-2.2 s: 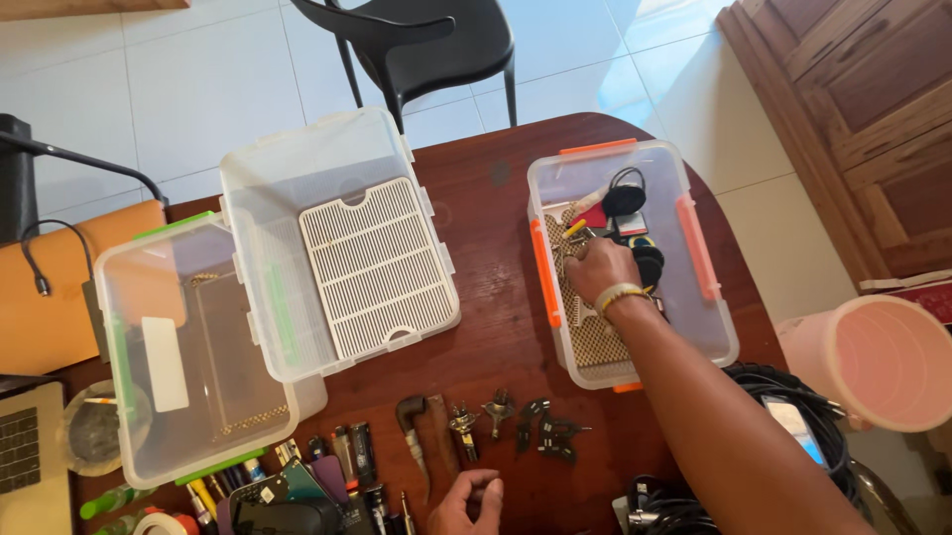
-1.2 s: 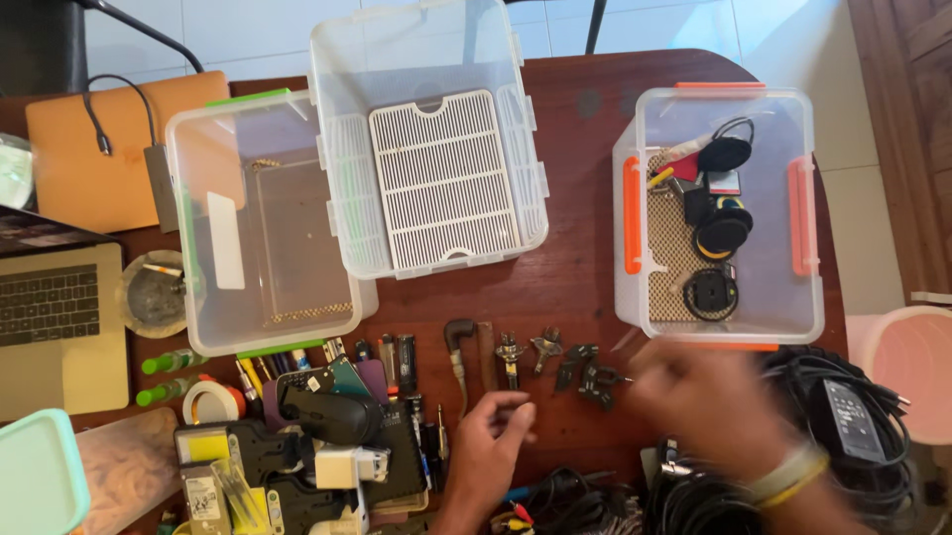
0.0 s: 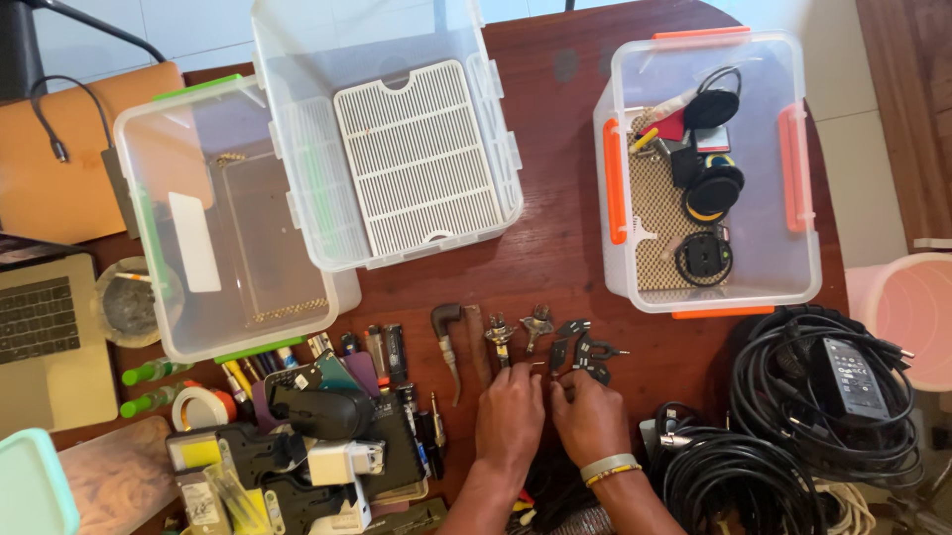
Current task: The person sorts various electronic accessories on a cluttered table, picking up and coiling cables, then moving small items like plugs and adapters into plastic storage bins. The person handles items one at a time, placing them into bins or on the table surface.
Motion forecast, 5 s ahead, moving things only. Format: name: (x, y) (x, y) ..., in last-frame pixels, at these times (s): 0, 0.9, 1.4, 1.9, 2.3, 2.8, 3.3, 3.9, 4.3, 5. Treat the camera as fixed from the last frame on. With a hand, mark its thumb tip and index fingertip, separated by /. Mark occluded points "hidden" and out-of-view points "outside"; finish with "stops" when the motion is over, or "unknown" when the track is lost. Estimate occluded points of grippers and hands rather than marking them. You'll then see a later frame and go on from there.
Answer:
black round lens cap: (711, 195) (711, 195) (690, 197) (612, 313) (545, 338) (518, 278) (520, 280) stops
small yellow-green tape roll: (718, 163) (718, 163) (718, 163) (718, 163) (718, 163) (718, 163) (718, 163) (721, 161) (664, 211) (567, 297)
left hand: (536, 377)/(530, 373) (550, 373)/(544, 372) (548, 382)/(543, 378) (528, 375)/(529, 344) (515, 350)/(538, 335) (439, 362)/(450, 344) (443, 370)/(450, 356) (487, 356)/(491, 350) (489, 362)/(497, 353) (487, 356)/(491, 345)
right hand: (554, 386)/(563, 388) (656, 314)/(654, 317) (717, 196)/(725, 172) (628, 317)/(628, 281) (546, 351)/(550, 305) (507, 282)/(519, 254) (510, 282)/(523, 255) (717, 177)/(730, 156) (710, 181)/(724, 169) (574, 317)/(572, 295)

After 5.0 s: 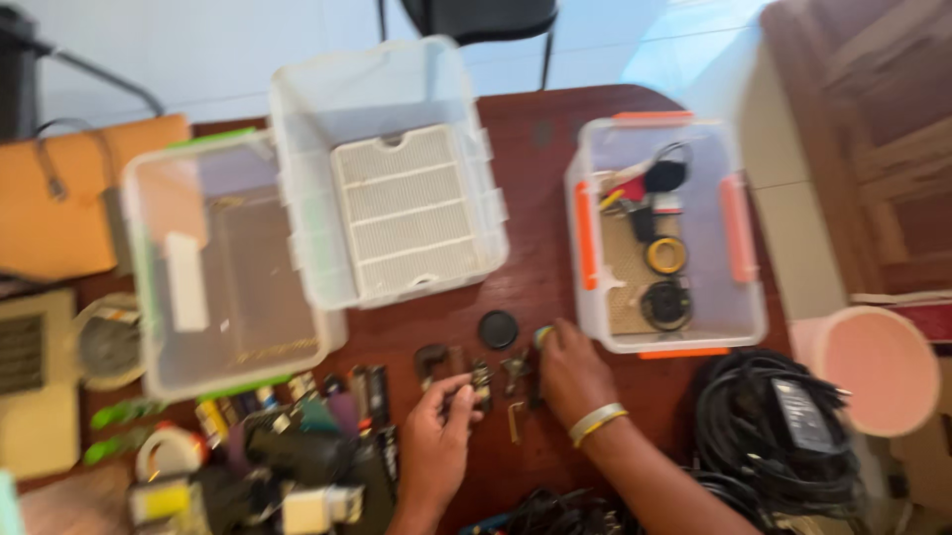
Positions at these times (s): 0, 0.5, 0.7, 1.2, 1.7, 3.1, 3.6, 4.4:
black tape roll with yellow core: (665, 256) (665, 256) (665, 256) (665, 249) (505, 326) stops
small black rectangular block: (643, 224) (643, 224) (643, 224) (643, 224) (643, 224) (645, 220) (484, 423) (494, 424)
left hand: (467, 389)/(471, 381) (484, 390)/(486, 379) (485, 394)/(488, 383) (483, 402)/(488, 394) (450, 406)/(458, 397) (462, 389)/(467, 381) (410, 407)/(417, 398) (444, 410)/(439, 397)
right hand: (550, 356)/(548, 335) (593, 350)/(592, 334) (672, 260)/(678, 260) (661, 263)/(666, 260) (500, 360)/(512, 342) (640, 234)/(670, 226) (488, 435)/(494, 409) (635, 268)/(649, 268)

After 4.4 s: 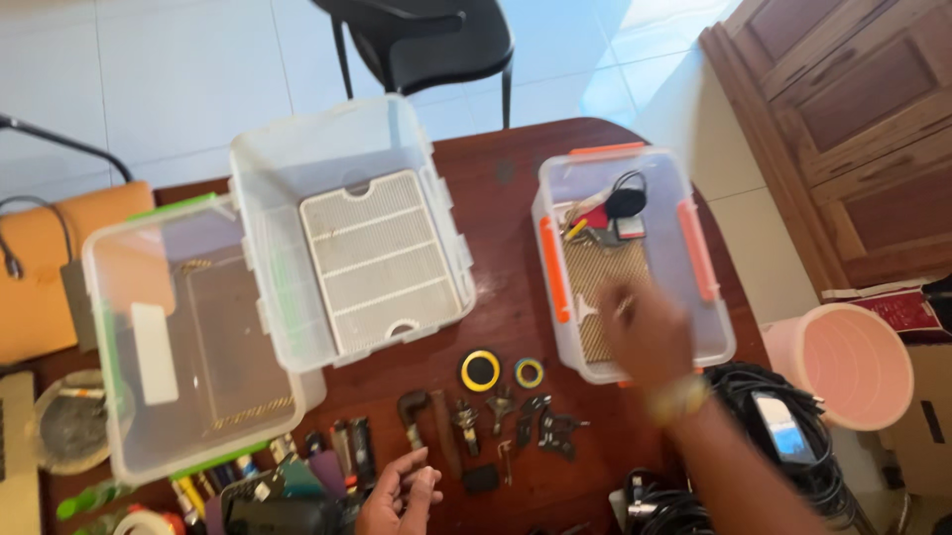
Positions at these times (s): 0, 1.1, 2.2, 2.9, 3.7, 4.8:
dark lens filter in plastic wrap: (601, 235) (600, 222) (459, 513) (473, 518) (464, 526) (464, 526)
flat black disc cap: (625, 202) (625, 202) (625, 202) (625, 202) (612, 211) (548, 417)
clear lens filter with dark rim: (629, 183) (629, 183) (629, 183) (629, 183) (615, 194) (525, 389)
left hand: (425, 468)/(420, 454) (443, 460)/(446, 449) (430, 532)/(414, 514) (456, 523)/(429, 500) (459, 527)/(430, 506) (493, 419)/(497, 396)
right hand: (589, 302)/(602, 300) (619, 242)/(625, 246) (473, 515)/(479, 495) (504, 483)/(508, 461) (626, 213)/(626, 182) (556, 420)/(547, 396)

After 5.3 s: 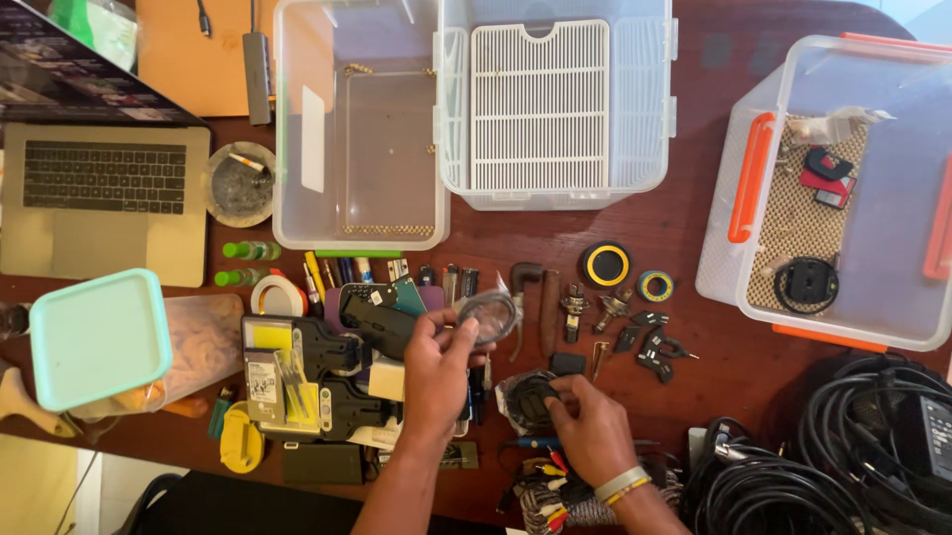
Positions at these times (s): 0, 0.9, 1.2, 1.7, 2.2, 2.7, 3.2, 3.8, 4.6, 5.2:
dark lens filter in plastic wrap: (521, 401) (535, 397) (547, 406) stops
clear lens filter with dark rim: (486, 317) (546, 393) (551, 401) stops
red triangular piece: (823, 181) (823, 181) (823, 181) (839, 159) (804, 243) (612, 382) (625, 391) (625, 375) stops
black plastic buckle clip: (827, 163) (827, 163) (827, 163) (826, 156) (831, 219) (635, 381) (666, 397) (650, 370) (654, 387) (654, 387)
small white comb brush: (786, 238) (786, 238) (786, 238) (786, 238) (786, 238) (786, 238) (786, 238) (786, 238) (786, 238) (844, 217)
left hand: (470, 321)/(466, 315) (525, 397)/(519, 393) (509, 387)/(498, 383) (527, 375)/(518, 366) (552, 349)/(546, 344) (538, 363)/(530, 358) (538, 372)/(530, 369) (558, 377)/(552, 372) (568, 358)/(564, 356) (856, 209)/(837, 191)
right hand: (550, 402)/(557, 387) (590, 404)/(596, 388) (834, 245)/(827, 253) (821, 175)/(852, 153) (810, 242)/(810, 242) (619, 381)/(636, 373) (646, 381)/(652, 378) (632, 378)/(655, 369) (820, 279)/(834, 285) (853, 226)/(856, 220)

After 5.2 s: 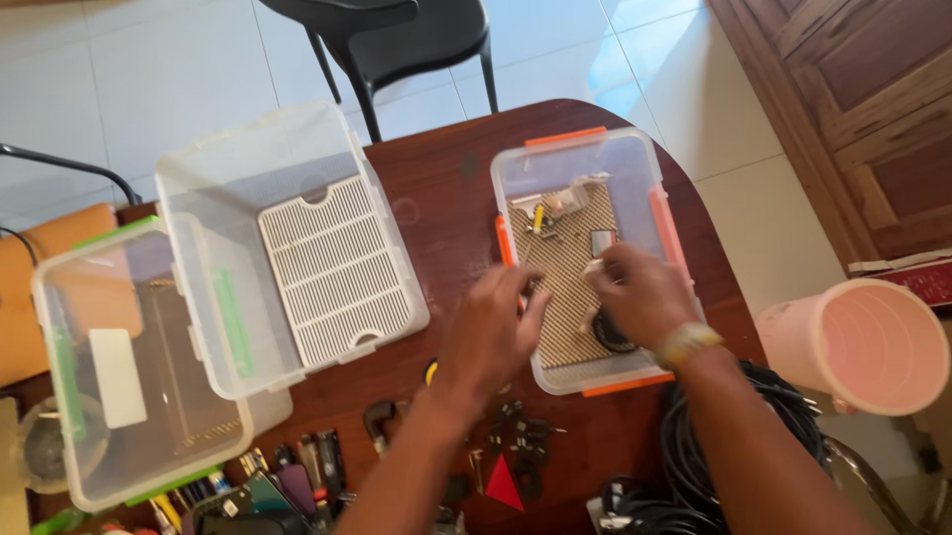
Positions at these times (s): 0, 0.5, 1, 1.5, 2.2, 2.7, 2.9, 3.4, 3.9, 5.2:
small white comb brush: (593, 270) (499, 476) (479, 504) (481, 486) stops
black round plastic mount: (613, 330) (613, 330) (613, 330) (620, 330) (620, 309) (495, 380) (369, 478) (359, 450) (376, 440) (376, 440)
left hand: (550, 290)/(539, 277) (427, 462)/(435, 458) (411, 523)/(415, 514) (439, 513)/(434, 496) (414, 523)/(414, 507) (338, 525)/(343, 510) (319, 534)/(326, 518) outside/(352, 530) (408, 488)/(407, 475) (366, 493)/(371, 485)
right hand: (595, 280)/(602, 271) (498, 480)/(507, 470) (484, 502)/(484, 477) (619, 330)/(641, 307) (613, 329)/(632, 287) (487, 418)/(493, 366) (362, 505)/(349, 448) (368, 465)/(332, 418) (576, 323)/(579, 307) (580, 397)/(594, 387)

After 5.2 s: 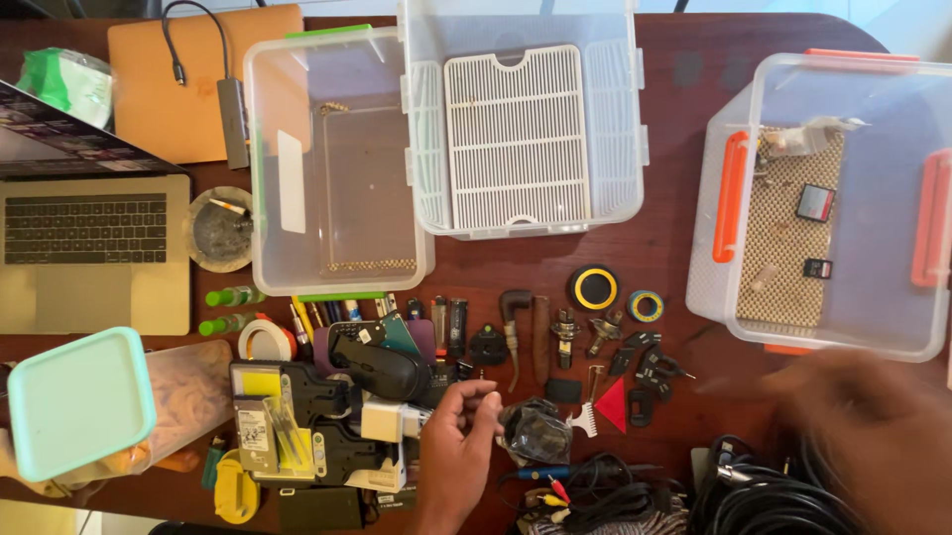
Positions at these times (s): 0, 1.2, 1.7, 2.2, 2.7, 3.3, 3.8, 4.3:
small black SD card: (817, 267) (817, 267) hidden hidden hidden (620, 401) hidden hidden
left hand: (495, 396)/(495, 390) (523, 395)/(515, 379) (631, 373)/(627, 347) (563, 390)/(557, 377) (509, 398)/(505, 385) (512, 415)/(513, 404) (501, 413)/(501, 404) (508, 416)/(508, 408)
right hand: (768, 381)/(786, 375) (602, 364)/(608, 355) (775, 275)/(801, 253) (822, 269)/(825, 271) (830, 259)/(843, 258) (617, 408)/(633, 402) (615, 390)/(637, 376) (585, 378)/(596, 370)

